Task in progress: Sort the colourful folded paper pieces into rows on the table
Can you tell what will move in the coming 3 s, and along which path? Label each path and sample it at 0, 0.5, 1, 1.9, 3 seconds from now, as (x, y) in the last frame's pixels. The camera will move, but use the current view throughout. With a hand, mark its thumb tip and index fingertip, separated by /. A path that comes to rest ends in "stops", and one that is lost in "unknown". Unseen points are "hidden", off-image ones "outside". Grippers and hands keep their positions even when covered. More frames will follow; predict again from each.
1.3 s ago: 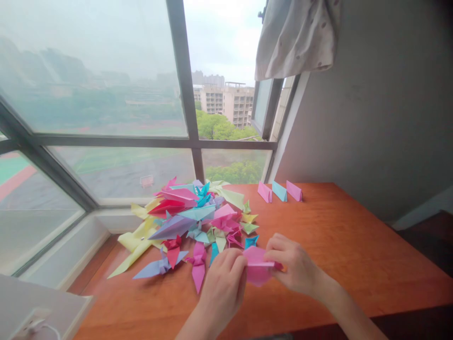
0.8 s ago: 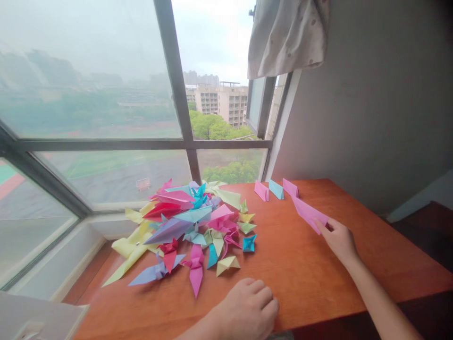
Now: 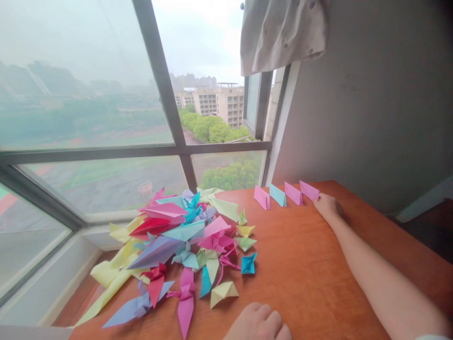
light green paper plane: (225, 208) (225, 208) (225, 208) (227, 211) (267, 258)
left hand: (291, 335)/(277, 338) (299, 337)/(288, 336) outside/(297, 338) (290, 330)/(284, 326) (244, 269)/(246, 254)
right hand: (315, 199)/(316, 200) (322, 198)/(323, 196) (308, 211)/(306, 205) (239, 211)/(239, 215) (294, 256)/(290, 256)

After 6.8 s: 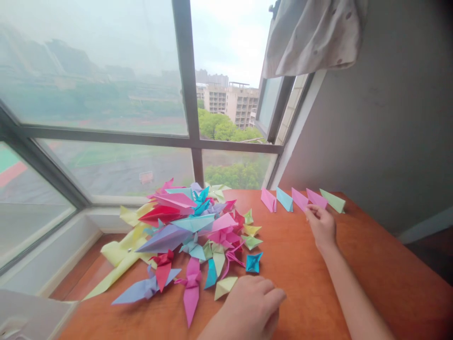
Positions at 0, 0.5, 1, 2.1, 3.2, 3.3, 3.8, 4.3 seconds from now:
light blue paper plane: (194, 223) (194, 223) (194, 223) (220, 223) (291, 203) (290, 201) (281, 196) (279, 199)
left hand: (274, 305)/(280, 307) (260, 281)/(270, 282) (190, 232)/(192, 224) (218, 209)/(224, 208) (253, 266)/(264, 267) (262, 284)/(272, 285) (258, 291)/(265, 291) (256, 284)/(263, 285)
right hand: (305, 209)/(305, 209) (274, 223)/(273, 224) (273, 224)/(271, 225) (272, 226)/(268, 223) (291, 215)/(293, 224) (293, 213)/(294, 220) (285, 205)/(285, 206) (284, 208)/(284, 203)

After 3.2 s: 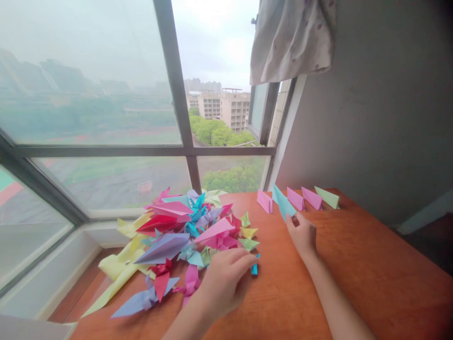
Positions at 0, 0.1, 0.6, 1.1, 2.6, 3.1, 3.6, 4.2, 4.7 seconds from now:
light blue paper plane: (284, 203) (284, 201) (276, 197) (273, 200) stops
pink paper plane: (217, 230) (217, 230) (217, 230) (217, 230) (217, 211) (245, 230) (250, 238) (256, 236) (250, 229)
left hand: (248, 268)/(259, 268) (258, 286)/(268, 286) (256, 293)/(262, 293) (253, 286)/(260, 287) (200, 229)/(205, 225) (228, 247)/(235, 244) (226, 244)/(231, 235) (230, 247)/(234, 247) (230, 249)/(233, 252)
right hand: (286, 215)/(289, 224) (288, 213)/(290, 219) (280, 205)/(281, 207) (279, 208)/(279, 203) (255, 224)/(253, 224) (247, 239)/(244, 238) (252, 242)/(243, 236) (240, 250)/(235, 243) (248, 232)/(247, 244)

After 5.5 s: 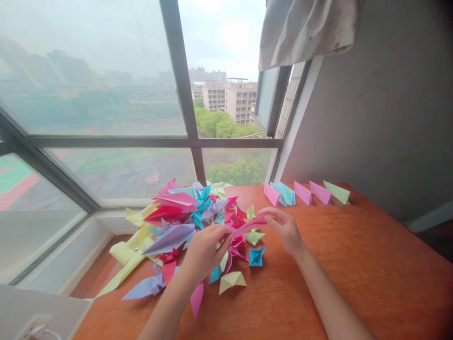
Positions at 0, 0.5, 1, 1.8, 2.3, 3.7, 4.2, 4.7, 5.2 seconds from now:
pink paper plane: (251, 225) (245, 224) (247, 213) (304, 193) (297, 194) (298, 193) (293, 189) (296, 193) (296, 193)
left hand: (229, 237)/(232, 238) (224, 231)/(228, 231) (221, 225)/(219, 211) (225, 232)/(231, 223) (226, 233)/(232, 225) (227, 236)/(235, 232) (228, 237)/(235, 234) (229, 237)/(236, 235) (226, 235)/(234, 231)
right hand: (265, 218)/(261, 214) (259, 225)/(256, 223) (265, 217)/(263, 218) (312, 199)/(312, 199) (309, 202)/(308, 199) (307, 201)/(305, 200) (308, 197)/(307, 198) (306, 200)/(307, 198) (287, 198)/(284, 199)

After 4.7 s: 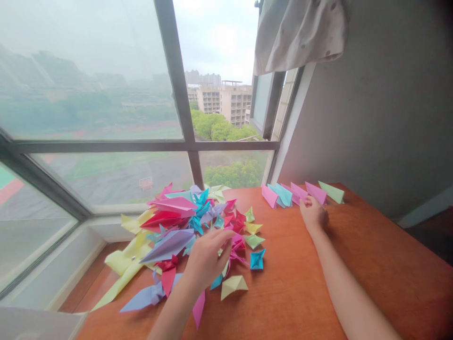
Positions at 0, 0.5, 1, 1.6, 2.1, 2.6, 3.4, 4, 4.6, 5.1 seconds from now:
pink paper plane: (177, 204) (177, 204) (177, 204) (178, 203) (229, 209) (234, 213) (318, 189) (308, 193) stops
left hand: (229, 242)/(236, 239) (227, 240)/(234, 235) (189, 220)/(192, 214) (186, 208)/(187, 213) (224, 217)/(228, 209) (240, 232)/(249, 222) (242, 236)/(250, 232) (242, 237)/(249, 232) (226, 226)/(234, 220) (152, 222)/(156, 213)
right hand: (303, 201)/(304, 199) (285, 199)/(282, 201) (264, 217)/(261, 220) (264, 217)/(260, 220) (260, 219)/(255, 221) (252, 227)/(248, 226) (323, 200)/(320, 202) (319, 201)/(318, 199) (284, 203)/(281, 202) (276, 210)/(274, 210)

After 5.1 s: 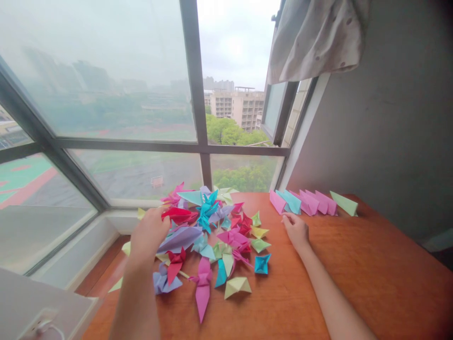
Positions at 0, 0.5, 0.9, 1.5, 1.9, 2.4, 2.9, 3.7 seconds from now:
red paper plane: (178, 215) (181, 214) (190, 213) (212, 202) (241, 208) (247, 211) (334, 193) (341, 196)
left hand: (166, 215)/(169, 208) (171, 216)/(175, 210) (179, 214)/(181, 209) (203, 210)/(204, 204) (235, 226)/(241, 215) (252, 240)/(261, 228) (253, 243)/(263, 237) (252, 240)/(261, 236)
right hand: (284, 216)/(281, 216) (285, 216)/(281, 216) (284, 216)/(280, 216) (282, 216)/(278, 216) (271, 220)/(267, 218) (262, 225)/(259, 226) (337, 209)/(336, 213) (349, 205)/(347, 207)

